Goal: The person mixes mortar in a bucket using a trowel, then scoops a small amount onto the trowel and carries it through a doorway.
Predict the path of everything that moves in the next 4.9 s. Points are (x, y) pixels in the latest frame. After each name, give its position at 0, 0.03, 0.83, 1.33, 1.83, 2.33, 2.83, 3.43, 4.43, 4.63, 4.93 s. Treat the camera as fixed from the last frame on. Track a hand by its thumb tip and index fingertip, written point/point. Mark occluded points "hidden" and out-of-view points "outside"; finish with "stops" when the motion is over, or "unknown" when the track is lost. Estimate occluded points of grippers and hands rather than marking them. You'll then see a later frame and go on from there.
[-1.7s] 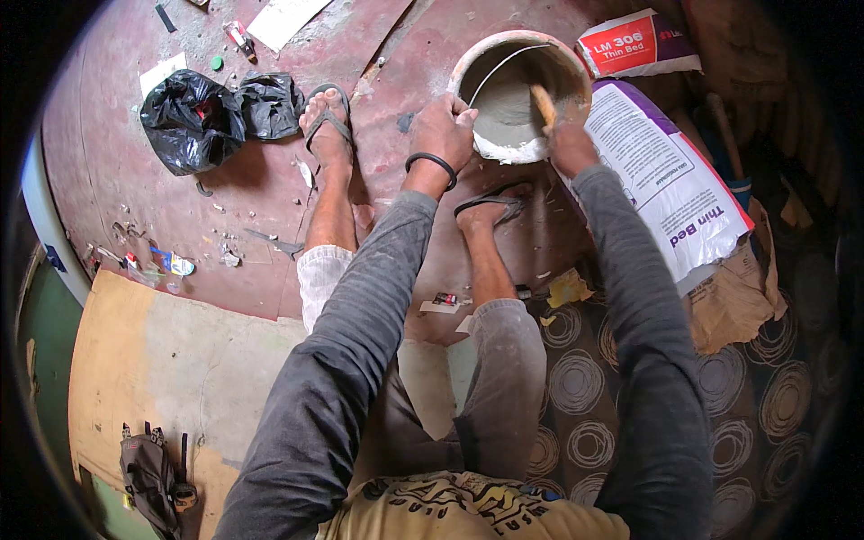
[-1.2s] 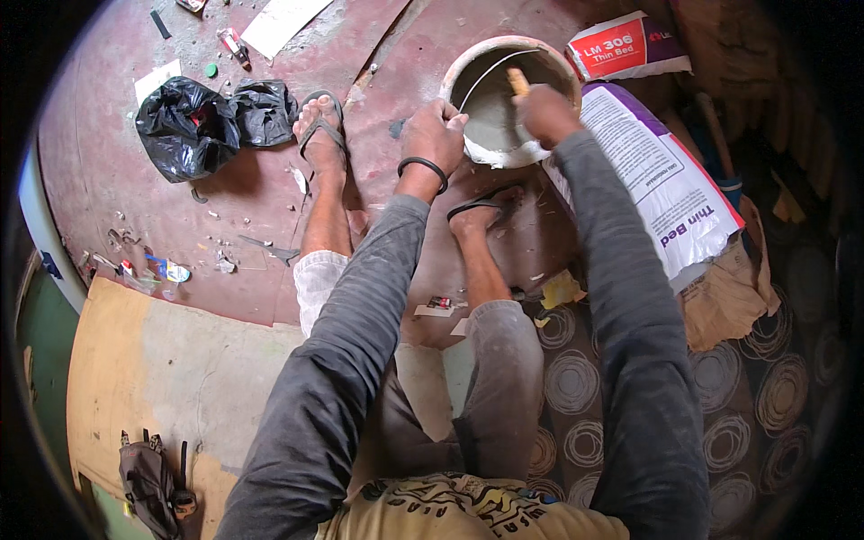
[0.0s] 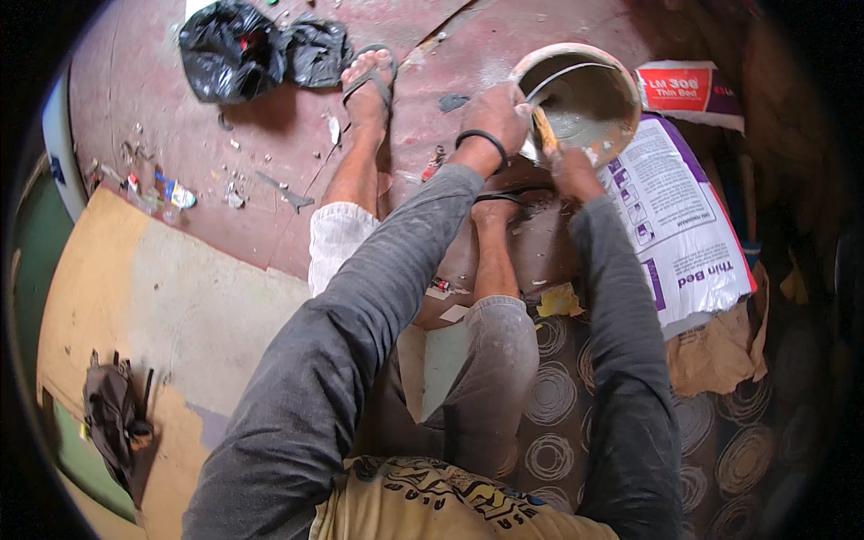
bundle of wooden stirring sticks: (545, 131) (549, 129) (572, 131) (582, 116) (559, 119) (600, 111) (600, 143) (579, 122) (579, 117) (556, 120) (571, 118)
right hand: (559, 145)/(567, 152) (557, 143)/(564, 151) (563, 145)/(572, 150) (575, 134)/(578, 142) (556, 137)/(562, 143) (612, 134)/(618, 130) (601, 146)/(597, 157) (595, 149)/(597, 140) (575, 129)/(577, 142) (560, 135)/(564, 145) (571, 131)/(571, 138)

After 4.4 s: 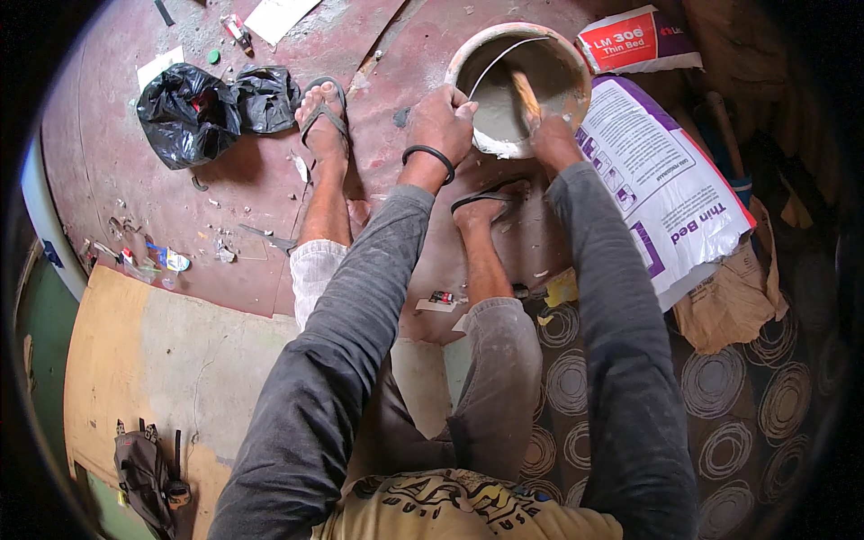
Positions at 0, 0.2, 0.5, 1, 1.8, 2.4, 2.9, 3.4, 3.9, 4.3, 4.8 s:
bundle of wooden stirring sticks: (528, 99) (505, 108) (520, 102) (499, 112) (505, 128) (496, 133) (494, 134) (519, 102) (529, 104) (491, 118) (524, 101)
left hand: (470, 107)/(459, 110) (466, 107)/(457, 110) (469, 106)/(456, 110) (462, 106)/(449, 112) (464, 105)/(452, 111) (469, 107)/(459, 111) (467, 108)/(458, 112) (477, 108)/(465, 112) (445, 96)/(435, 104) (447, 101)/(437, 109) (450, 103)/(441, 111)
right hand: (526, 112)/(533, 124) (513, 121)/(521, 131) (523, 115)/(526, 122) (508, 124)/(516, 130) (508, 140)/(512, 150) (496, 142)/(502, 150) (495, 144)/(507, 147) (524, 115)/(527, 116) (525, 135)/(524, 126) (499, 142)/(496, 137) (523, 121)/(517, 124)

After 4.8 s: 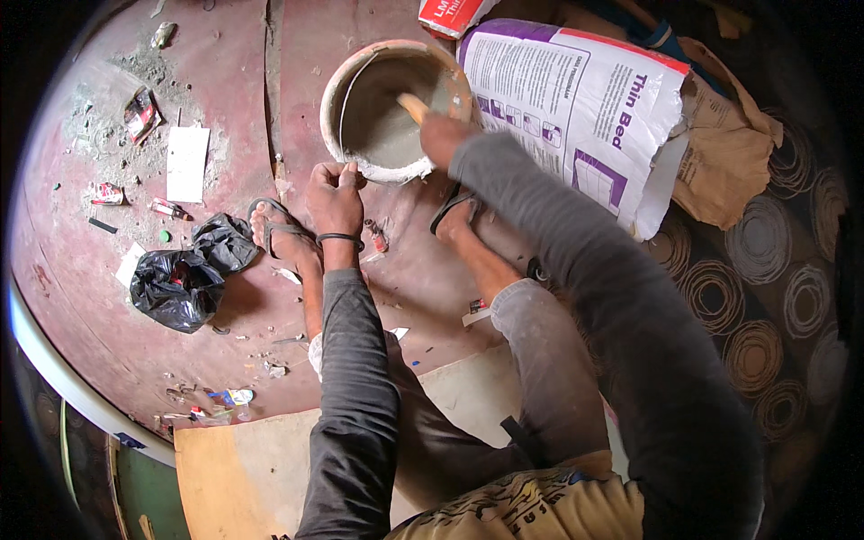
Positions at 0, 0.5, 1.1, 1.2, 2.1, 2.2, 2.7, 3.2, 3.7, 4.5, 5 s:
bundle of wooden stirring sticks: (417, 111) (400, 134) (394, 143) (417, 98) (467, 148) (465, 131) (418, 120) (443, 144) (470, 167) (462, 167) (453, 169)
left hand: (351, 163)/(349, 173) (364, 157)/(362, 165) (360, 159)/(359, 169) (374, 152)/(372, 163) (367, 160)/(362, 168) (361, 163)/(356, 171) (363, 164)/(360, 174) (365, 156)/(362, 167) (367, 159)/(362, 166) (372, 162)/(367, 167) (393, 153)/(381, 162)
right hand: (426, 129)/(426, 133) (422, 147)/(424, 144) (411, 155)/(417, 148) (427, 110)/(438, 110) (490, 162)/(493, 179) (485, 145)/(489, 162) (447, 137)/(459, 131) (455, 139)/(453, 150) (505, 192)/(496, 204) (480, 194)/(481, 187) (537, 186)/(542, 165)

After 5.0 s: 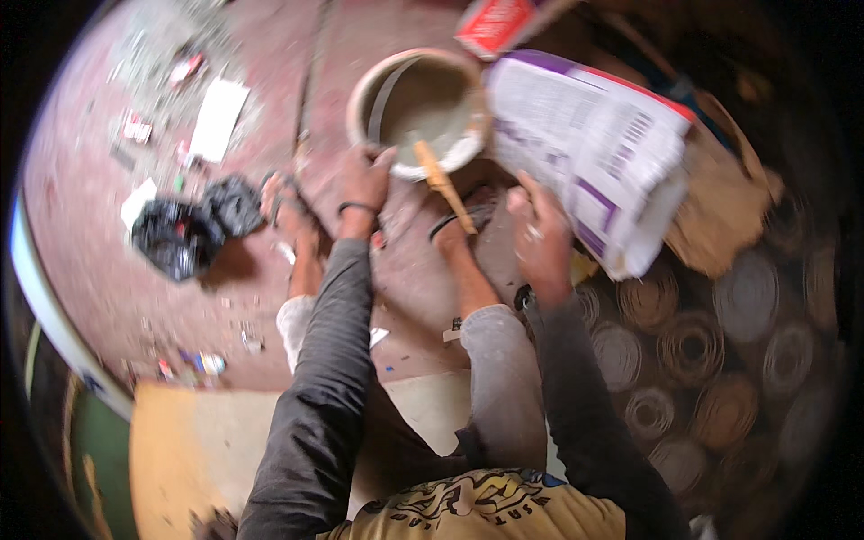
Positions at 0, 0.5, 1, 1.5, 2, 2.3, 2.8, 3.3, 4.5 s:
wooden-handled metal trowel: hidden hidden hidden (570, 151) (630, 200) (648, 229) (512, 164) (456, 163) (495, 133)
left hand: (393, 151)/(381, 158) (322, 207)/(292, 190) (331, 326)/(295, 303) (319, 316)/(310, 287) (319, 319)/(315, 284) (322, 326)/(316, 291) (318, 318)/(308, 289) (295, 339)/(283, 310) (328, 334)/(315, 299)
right hand: (522, 197)/(531, 180) (603, 218)/(610, 213) (598, 206)/(602, 197) (563, 176)/(566, 173) (620, 253)/(617, 245) (632, 286)/(632, 273) (519, 259)/(516, 235) (433, 188)/(439, 173) (502, 205)/(518, 187)

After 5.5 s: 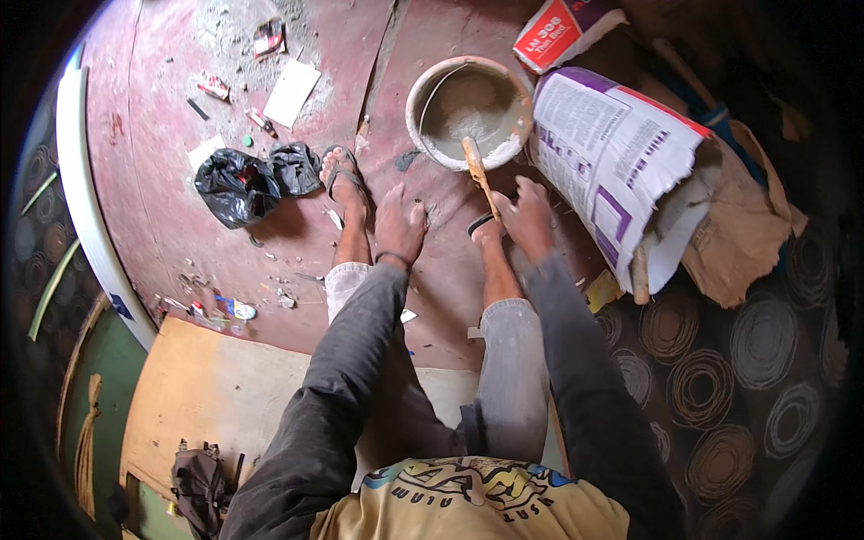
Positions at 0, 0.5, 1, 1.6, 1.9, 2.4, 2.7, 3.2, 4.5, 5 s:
bundle of wooden stirring sticks: (477, 169) (473, 140) (480, 128) (475, 126) (482, 114) (485, 116) (489, 117) (490, 117) (446, 109) (473, 148)
left hand: (419, 207)/(400, 187) (433, 146)/(424, 140) (426, 142)/(423, 143) stops
right hand: (504, 199)/(519, 185) (498, 153)/(504, 148) (490, 138)/(504, 137) (489, 133)/(504, 134) (492, 128)/(504, 131) (492, 136)/(502, 140) (489, 141)/(495, 140) (491, 135)/(501, 135) (464, 124)/(470, 126) (495, 158)/(499, 156)

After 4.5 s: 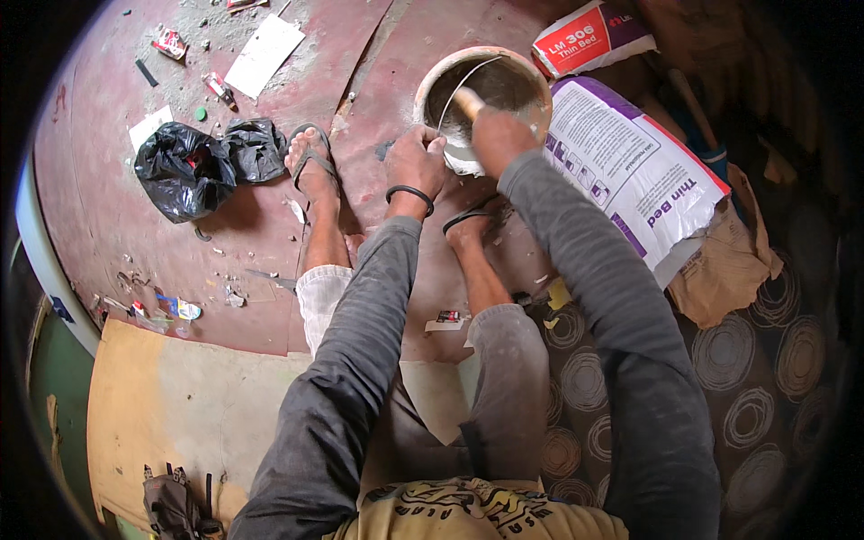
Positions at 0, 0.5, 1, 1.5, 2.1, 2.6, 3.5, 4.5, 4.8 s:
bundle of wooden stirring sticks: (471, 105) (484, 152) (505, 137) (464, 174) (458, 135) (491, 110) (518, 138) (515, 101) (485, 112)
right hand: (488, 127)/(490, 129) (506, 166)/(506, 163) (515, 162)/(523, 163) (483, 205)/(489, 196) (477, 150)/(478, 143) (487, 125)/(496, 133) (540, 157)/(539, 158) (529, 120)/(530, 118) (498, 134)/(502, 137)

